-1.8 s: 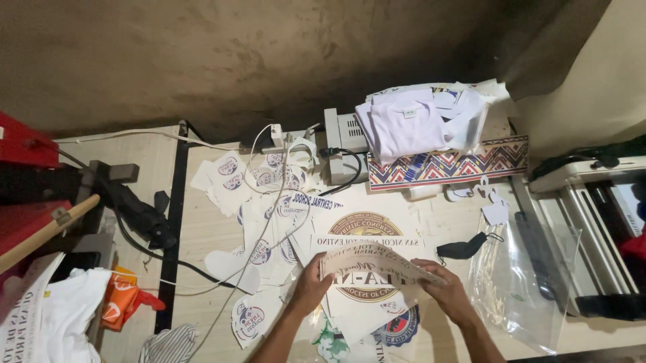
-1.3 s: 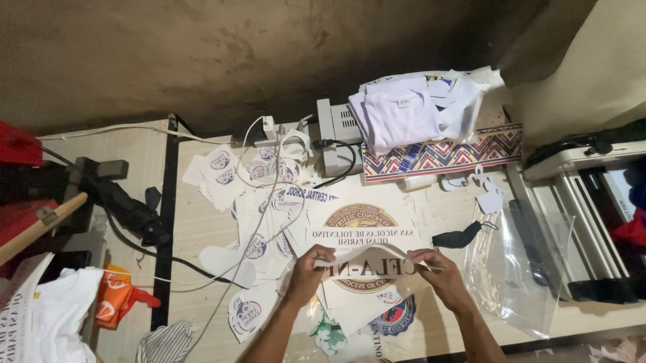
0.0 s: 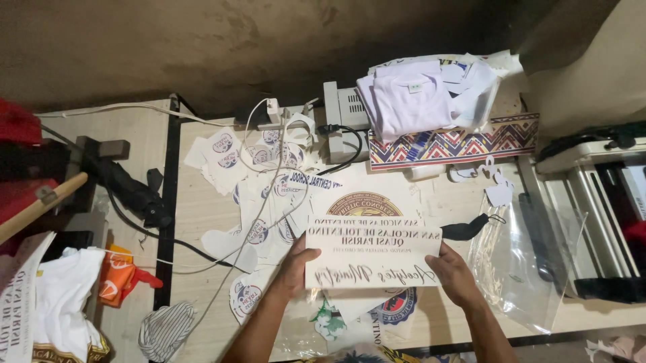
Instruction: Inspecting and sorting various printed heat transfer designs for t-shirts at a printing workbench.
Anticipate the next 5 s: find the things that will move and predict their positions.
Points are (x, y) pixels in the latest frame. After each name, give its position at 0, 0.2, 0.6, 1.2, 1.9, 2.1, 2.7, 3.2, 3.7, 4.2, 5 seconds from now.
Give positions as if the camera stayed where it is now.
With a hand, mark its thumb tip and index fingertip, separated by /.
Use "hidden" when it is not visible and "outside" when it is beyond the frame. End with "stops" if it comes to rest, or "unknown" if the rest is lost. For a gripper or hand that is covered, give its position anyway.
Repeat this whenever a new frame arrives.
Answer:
Acolytes Ministry transfer sheets: (373, 256) (373, 263) (363, 244) (221, 275) (89, 265) (97, 265) (128, 255) (88, 280) (68, 299) (33, 302) (33, 302)
CFLA-NFP transfer sheets: (365, 221) (365, 221) (365, 221) (365, 221) (365, 221) (365, 221) (365, 221) (365, 221) (365, 221) (365, 221) (360, 236)
left hand: (320, 250)/(325, 231) (323, 252)/(331, 231) (298, 259)/(305, 242) (148, 351)/(146, 328) outside/(50, 353) outside/(50, 354) outside outside outside (204, 294)/(208, 282) (360, 287)/(359, 266)
right hand: (427, 257)/(418, 243) (429, 257)/(419, 242) (417, 245)/(407, 235) (260, 289)/(257, 279) (89, 292)/(82, 288) (99, 290)/(97, 287) (146, 268)/(137, 261) (97, 257)/(92, 254) (246, 293)/(247, 293) (346, 277)/(346, 268) (403, 238)/(402, 214)

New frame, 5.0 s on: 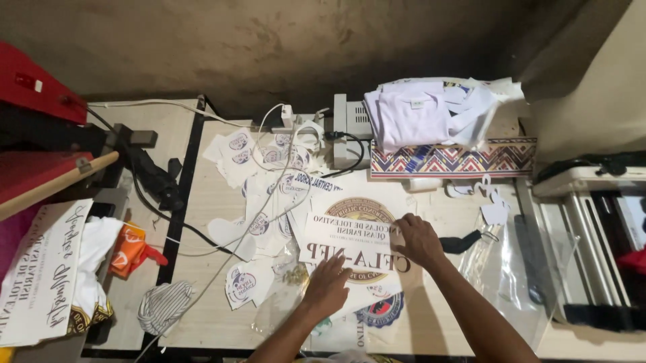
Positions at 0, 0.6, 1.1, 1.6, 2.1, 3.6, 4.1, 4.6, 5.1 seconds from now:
CFLA-NFP transfer sheets: (357, 245) (368, 248) (358, 260) (354, 261) (352, 267) (373, 247) (367, 242) (369, 245) (310, 266)
left hand: (347, 290)/(349, 270) (358, 261)/(356, 269) (348, 261)/(351, 261) (345, 257)/(345, 267) (340, 258)/(342, 265) (317, 237)/(292, 214) (324, 250)/(327, 241) (320, 243)/(322, 237) (260, 270)/(269, 260)
right hand: (396, 249)/(396, 225) (362, 292)/(364, 284) (395, 245)/(400, 227) (369, 260)/(375, 256) (368, 269)/(370, 265) (426, 265)/(425, 263) (415, 259)/(413, 251) (417, 251)/(415, 248) (380, 253)/(373, 255)

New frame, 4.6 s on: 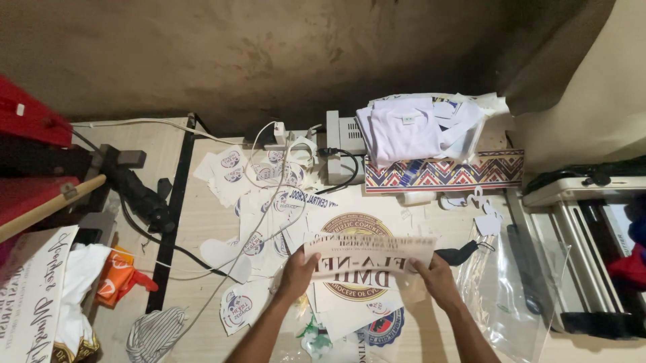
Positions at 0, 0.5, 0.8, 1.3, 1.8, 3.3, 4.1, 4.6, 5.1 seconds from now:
CFLA-NFP transfer sheets: (368, 256) (298, 287) (176, 300) outside outside (85, 251) stops
DMII transfer sheets: (365, 279) (365, 279) (365, 279) (365, 279) (365, 279) (360, 256) (355, 291) (375, 258) (432, 224)
left hand: (318, 255)/(318, 249) (257, 287)/(266, 275) (182, 314)/(194, 305) outside outside (360, 284)/(359, 270) (340, 269)/(340, 280) (335, 259)/(339, 258) (321, 257)/(322, 252)
right hand: (414, 260)/(411, 257) (379, 264)/(372, 266) (352, 257)/(345, 259) (284, 276)/(282, 277) (275, 300)/(273, 300) (401, 262)/(407, 258) (383, 291)/(387, 265) (414, 276)/(409, 278) (448, 264)/(444, 262)

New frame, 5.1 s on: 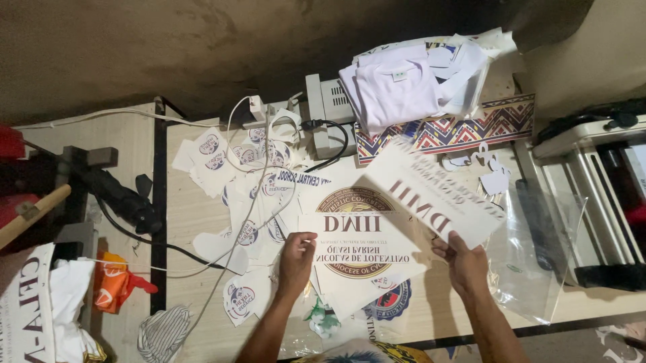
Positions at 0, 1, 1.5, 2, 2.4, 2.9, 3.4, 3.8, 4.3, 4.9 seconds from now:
DMII transfer sheets: (432, 194) (311, 233) (275, 224) (332, 230) (341, 236) (304, 239) (295, 240) (288, 238) (321, 230) (317, 237)
left hand: (315, 243)/(316, 237) (296, 235)/(299, 226) (264, 230)/(265, 221) (318, 230)/(323, 217) (314, 227)/(331, 221) (291, 240)/(295, 228) (285, 243)/(289, 232) (279, 241)/(277, 227) (299, 238)/(290, 230) (307, 242)/(305, 227)
right hand: (453, 235)/(448, 231) (387, 246)/(409, 230) (414, 230)/(411, 225) (396, 197)/(398, 190) (351, 178)/(360, 175) (404, 225)/(405, 206) (401, 228)/(406, 214) (411, 207)/(413, 207) (379, 250)/(375, 232) (356, 272)/(372, 236)

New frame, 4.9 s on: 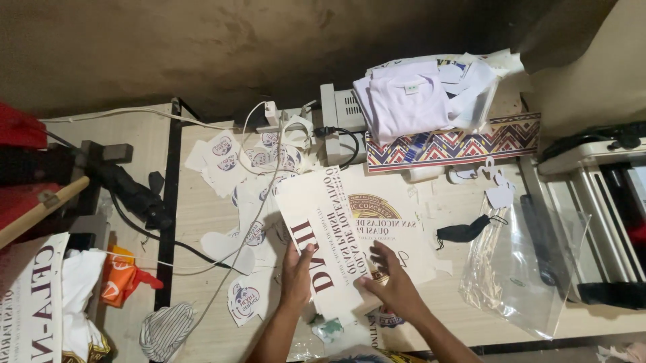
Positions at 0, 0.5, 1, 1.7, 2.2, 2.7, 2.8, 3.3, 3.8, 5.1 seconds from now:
DMII transfer sheets: (325, 240) (356, 230) (373, 249) (372, 245) (369, 254) (328, 283) (319, 280) (153, 290) (44, 303) (27, 323)
Lectors Ministry transfer sheet: (389, 240) (389, 240) (389, 240) (389, 240) hidden hidden hidden hidden hidden (350, 251)
left hand: (313, 246)/(310, 231) (293, 231)/(292, 210) (327, 261)/(328, 251) (331, 260)/(334, 250) (316, 260)/(320, 244) (247, 290)/(263, 273) (233, 300)/(246, 277) outside/(113, 360) outside (300, 301)/(305, 292)
right hand: (360, 277)/(376, 243) (426, 232)/(422, 224) (419, 255)/(416, 242) (416, 249)/(418, 246) (422, 250)/(417, 243) (380, 263)/(374, 254) (365, 260)/(361, 251) (277, 266)/(274, 259) (249, 298)/(250, 295) (401, 245)/(405, 239)

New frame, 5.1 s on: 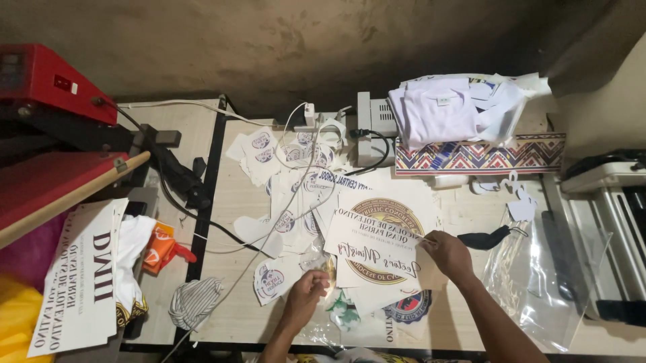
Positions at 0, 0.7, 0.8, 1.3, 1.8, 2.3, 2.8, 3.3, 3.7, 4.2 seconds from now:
Lectors Ministry transfer sheet: (373, 243) (427, 208) (430, 211) (420, 220) (412, 222) (411, 222) (397, 211) (339, 214) (290, 227) (223, 286)
EMHOC transfer sheet: hidden (380, 252) (380, 252) (379, 249) (363, 243) (345, 232) (295, 207) (135, 255) (63, 287) (55, 291)
left hand: (323, 284)/(327, 277) (341, 241)/(334, 229) (343, 241)/(332, 225) (345, 240)/(331, 224) (321, 231)/(321, 229) (289, 223)/(294, 217) (249, 243)/(254, 235) (122, 319)/(130, 307) (66, 344)/(67, 334) (99, 329)/(104, 316)
right hand: (423, 244)/(427, 240) (480, 223)/(477, 224) (482, 230)/(479, 232) (470, 239)/(466, 239) (463, 238)/(459, 239) (454, 236)/(452, 235) (435, 229)/(430, 227) (379, 223)/(378, 222) (324, 227)/(324, 225) (246, 243)/(252, 243)

